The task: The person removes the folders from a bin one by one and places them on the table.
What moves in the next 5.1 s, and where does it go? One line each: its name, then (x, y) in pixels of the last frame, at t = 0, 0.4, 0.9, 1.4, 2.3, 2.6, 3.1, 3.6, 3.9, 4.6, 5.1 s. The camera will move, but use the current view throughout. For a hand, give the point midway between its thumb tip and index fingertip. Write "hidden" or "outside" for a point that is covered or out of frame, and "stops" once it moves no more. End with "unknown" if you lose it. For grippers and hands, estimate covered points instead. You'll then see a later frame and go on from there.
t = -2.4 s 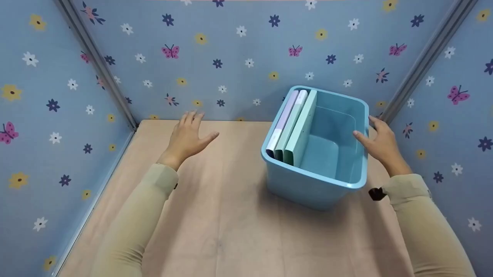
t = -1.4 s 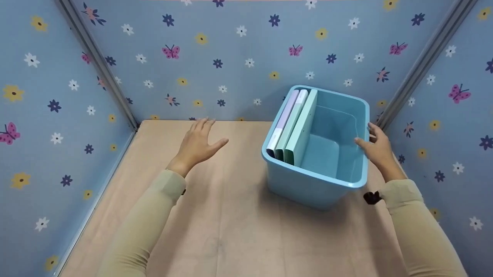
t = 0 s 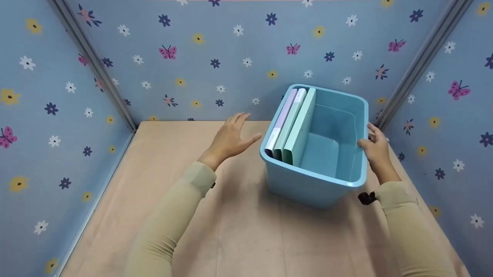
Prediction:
mint green folder: (301, 130) (301, 130) (301, 130) (301, 130) (301, 130) (301, 130) (301, 130) (301, 130) (303, 129) (309, 129) (315, 129)
left hand: (249, 121) (257, 119) (267, 114) (273, 112) (287, 112) (292, 113) (297, 118) (299, 123) (298, 123) (308, 127) (313, 123)

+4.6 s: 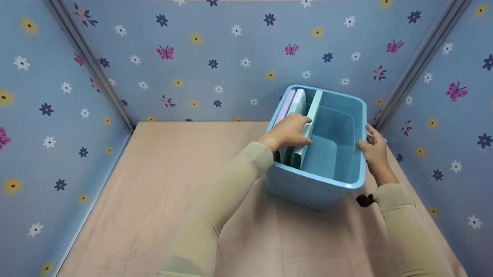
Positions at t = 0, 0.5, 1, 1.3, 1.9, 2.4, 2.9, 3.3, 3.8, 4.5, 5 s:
mint green folder: (307, 130) (313, 131) (315, 131) (315, 132) (320, 133) (320, 131) (320, 129) (319, 126) (317, 125) (311, 123) (306, 120)
left hand: (307, 128) (311, 125) (312, 127) (309, 126) (311, 127) (310, 125) (308, 122) (305, 117) (298, 114) (289, 111) (280, 109)

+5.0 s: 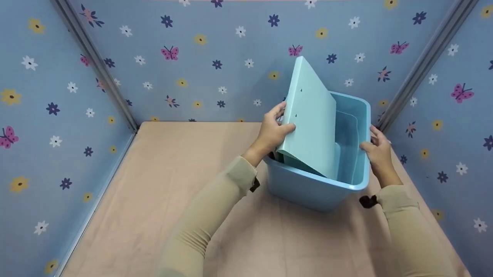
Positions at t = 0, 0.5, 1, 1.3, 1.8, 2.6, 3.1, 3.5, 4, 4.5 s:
mint green folder: (310, 121) (306, 117) (298, 113) (293, 112) (286, 111) (275, 109) (266, 107) (256, 104) (245, 99) (234, 95)
left hand: (284, 110) (278, 106) (266, 105) (259, 104) (251, 104) (237, 103) (227, 102) (216, 100) (203, 95) (191, 92)

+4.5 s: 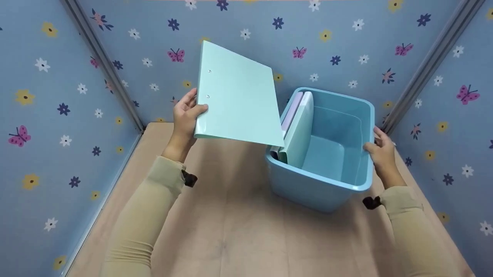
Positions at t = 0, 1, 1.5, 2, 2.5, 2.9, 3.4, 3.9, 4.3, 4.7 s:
mint green folder: (238, 96) (220, 102) (219, 111) (222, 123) (226, 135) (228, 142) (232, 148) (236, 151) stops
left hand: (197, 93) (178, 99) (180, 108) (186, 118) (194, 129) (198, 134) (203, 140) (206, 142) (206, 143) (205, 146)

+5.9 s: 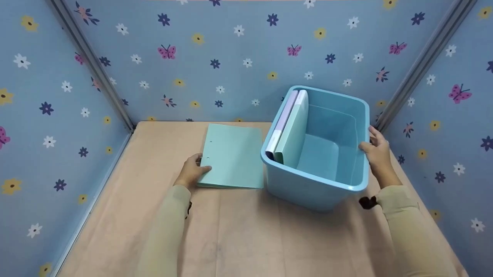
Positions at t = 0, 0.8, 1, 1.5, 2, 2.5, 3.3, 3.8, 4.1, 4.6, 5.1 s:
left hand: (201, 157) (201, 154) (201, 151) (208, 136) (217, 128) (224, 126) (237, 123) (249, 122) (256, 121) (266, 120) (271, 120)

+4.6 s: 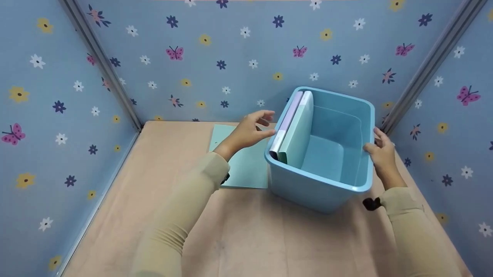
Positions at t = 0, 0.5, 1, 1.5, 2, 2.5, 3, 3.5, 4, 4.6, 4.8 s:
pale green folder with glossy spine: (298, 130) (298, 130) (298, 130) (298, 130) (298, 130) (301, 130) (304, 130) (306, 130) (307, 129) (315, 131) (318, 133)
left hand: (270, 120) (275, 120) (280, 121) (286, 126) (288, 130) (289, 137) (299, 135) (302, 131) (304, 126) (310, 132) (310, 132)

